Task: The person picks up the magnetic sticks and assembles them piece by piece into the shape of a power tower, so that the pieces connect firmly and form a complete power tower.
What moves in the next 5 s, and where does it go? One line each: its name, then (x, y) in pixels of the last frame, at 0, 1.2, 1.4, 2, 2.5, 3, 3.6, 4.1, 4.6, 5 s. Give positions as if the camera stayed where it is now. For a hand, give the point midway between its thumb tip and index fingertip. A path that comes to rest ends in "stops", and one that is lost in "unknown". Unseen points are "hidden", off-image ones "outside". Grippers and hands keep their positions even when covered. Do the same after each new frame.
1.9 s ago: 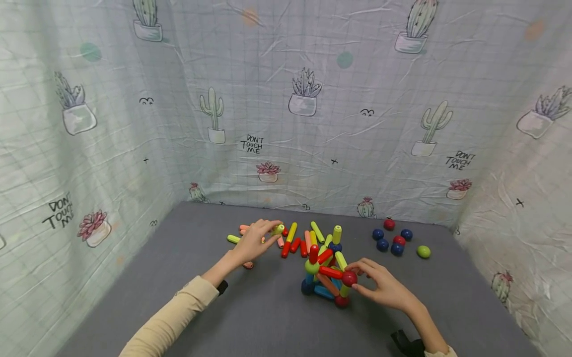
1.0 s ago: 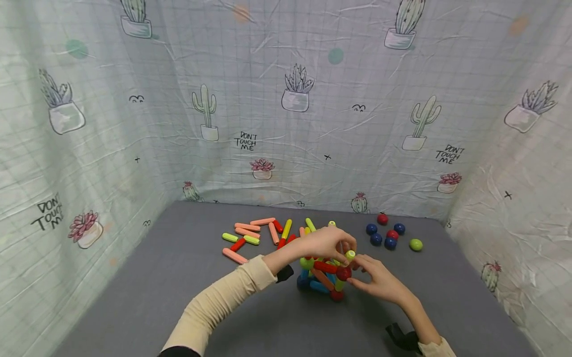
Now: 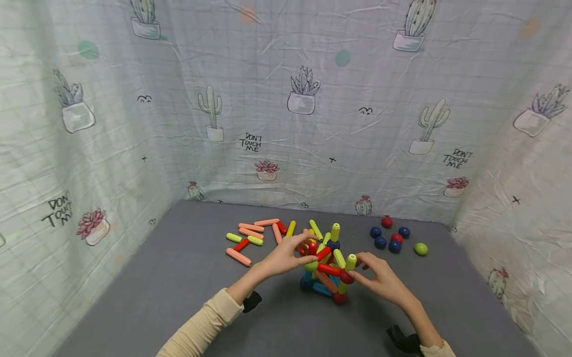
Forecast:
blue ball: (380, 242) (378, 242) (378, 242) (324, 236) (318, 240) stops
blue ball: (395, 247) (395, 247) (395, 247) (395, 247) (395, 247) (396, 251) (397, 254) (371, 228) (345, 219) (343, 220)
left hand: (318, 249) (315, 261) (315, 261) (318, 260) (317, 260) (313, 249) (328, 229) (337, 232) stops
right hand: (348, 271) (373, 243) (372, 241) (320, 240) (335, 231) (388, 245) (393, 254) (366, 229) (343, 219) (340, 223)

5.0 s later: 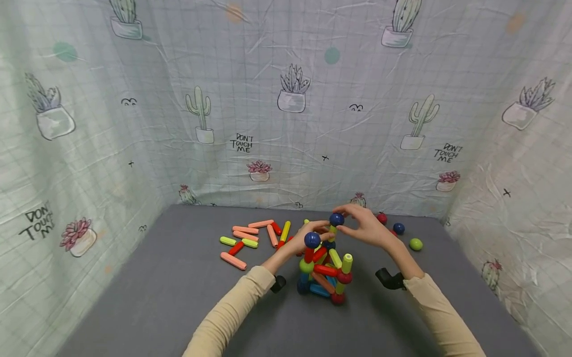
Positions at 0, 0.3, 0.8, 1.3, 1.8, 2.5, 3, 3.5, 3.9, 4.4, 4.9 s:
blue ball: (370, 230) (370, 230) (370, 230) (371, 233) (359, 228) (353, 251) stops
long pink stick: (233, 261) (233, 261) (233, 261) (233, 261) (233, 261) (233, 261) (233, 261) (235, 262) (242, 255) (271, 239) (323, 247)
left hand: (331, 229) (330, 231) (317, 221) (313, 220) (343, 261) (351, 262) (331, 281) (239, 262) (243, 258) (273, 243) (319, 248)
right hand: (334, 222) (355, 214) (369, 230) (367, 235) (354, 228) (351, 252) (351, 254) (348, 262) stops

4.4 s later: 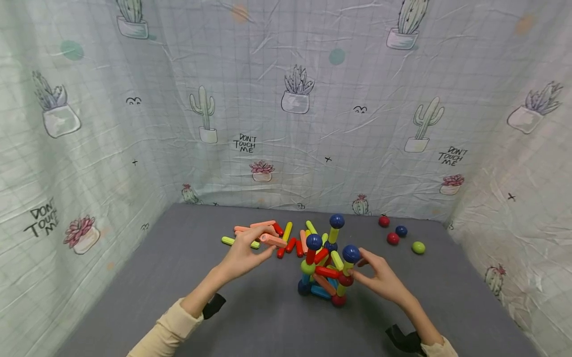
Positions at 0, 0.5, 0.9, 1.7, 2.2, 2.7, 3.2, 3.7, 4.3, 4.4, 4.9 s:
long pink stick: (273, 240) (325, 251) (325, 264) (330, 261) (318, 239) stops
left hand: (275, 244) (321, 250) (324, 262) (329, 259) (313, 263) (321, 245) (317, 249) (309, 268) (306, 249) (306, 244) (294, 231)
right hand: (347, 266) (349, 267) (347, 266) (345, 267) (335, 269) (334, 269) (339, 269) (342, 238) (351, 256) (352, 262) (345, 273)

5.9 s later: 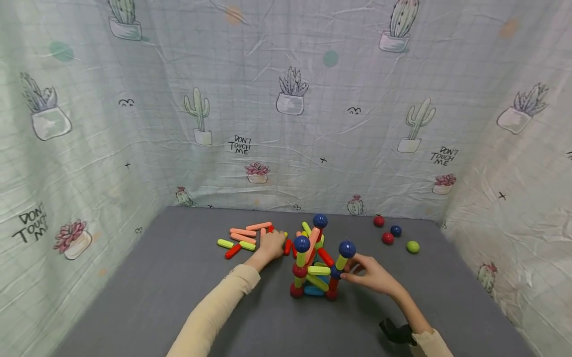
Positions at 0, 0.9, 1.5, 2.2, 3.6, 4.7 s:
long yellow stick: (283, 235) (269, 223) (298, 229) (310, 240) (320, 237) (320, 237)
left hand: (279, 244) (270, 228) (298, 229) (312, 240) (299, 266) (300, 259)
right hand: (341, 274) (341, 272) (350, 254) (347, 245) (341, 269) (345, 273)

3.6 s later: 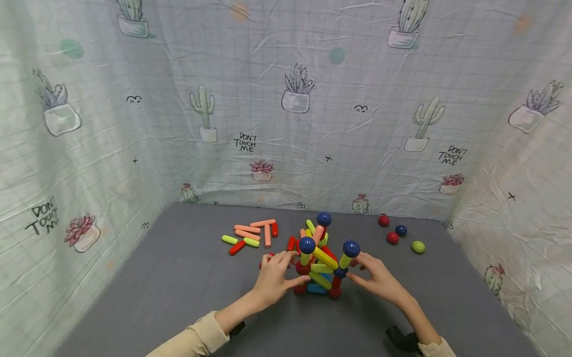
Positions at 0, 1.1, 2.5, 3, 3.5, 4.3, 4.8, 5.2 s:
magnetic stick-and-ball tower: (322, 267) (324, 262) (332, 263) (338, 268) stops
long pink stick: (302, 234) (302, 234) (302, 234) (302, 234) (302, 234) (303, 235) (294, 217) (321, 221)
left hand: (303, 265) (304, 259) (326, 268) (301, 253) (301, 235) (298, 237) (293, 221) (318, 225)
right hand: (345, 270) (349, 273) (348, 257) unknown

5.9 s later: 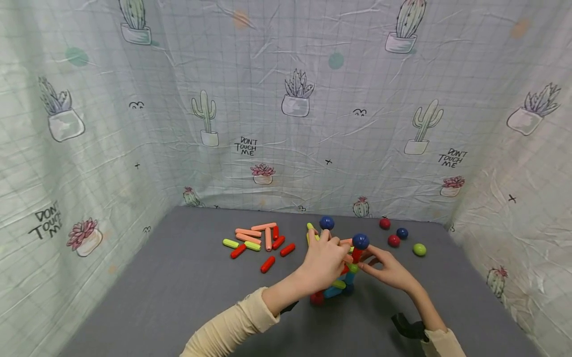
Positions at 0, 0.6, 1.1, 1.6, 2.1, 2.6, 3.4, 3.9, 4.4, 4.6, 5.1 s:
magnetic stick-and-ball tower: (344, 274) (344, 274) (344, 274) (344, 274) (335, 269) (333, 268) stops
long pink stick: (347, 258) (346, 260) (341, 261) (343, 262) (334, 261) stops
short red stick: (267, 265) (267, 265) (267, 265) (267, 265) (267, 265) (267, 265) (271, 262) (274, 255) (306, 231) (328, 232) (338, 246)
left hand: (344, 259) (342, 263) (338, 252) (337, 256) (318, 268) (312, 273) (268, 266) (273, 256) (306, 236) (328, 236) (340, 249)
right hand: (356, 259) (356, 260) (355, 255) (355, 258) (355, 265) (354, 273) (349, 273) (354, 254) stops

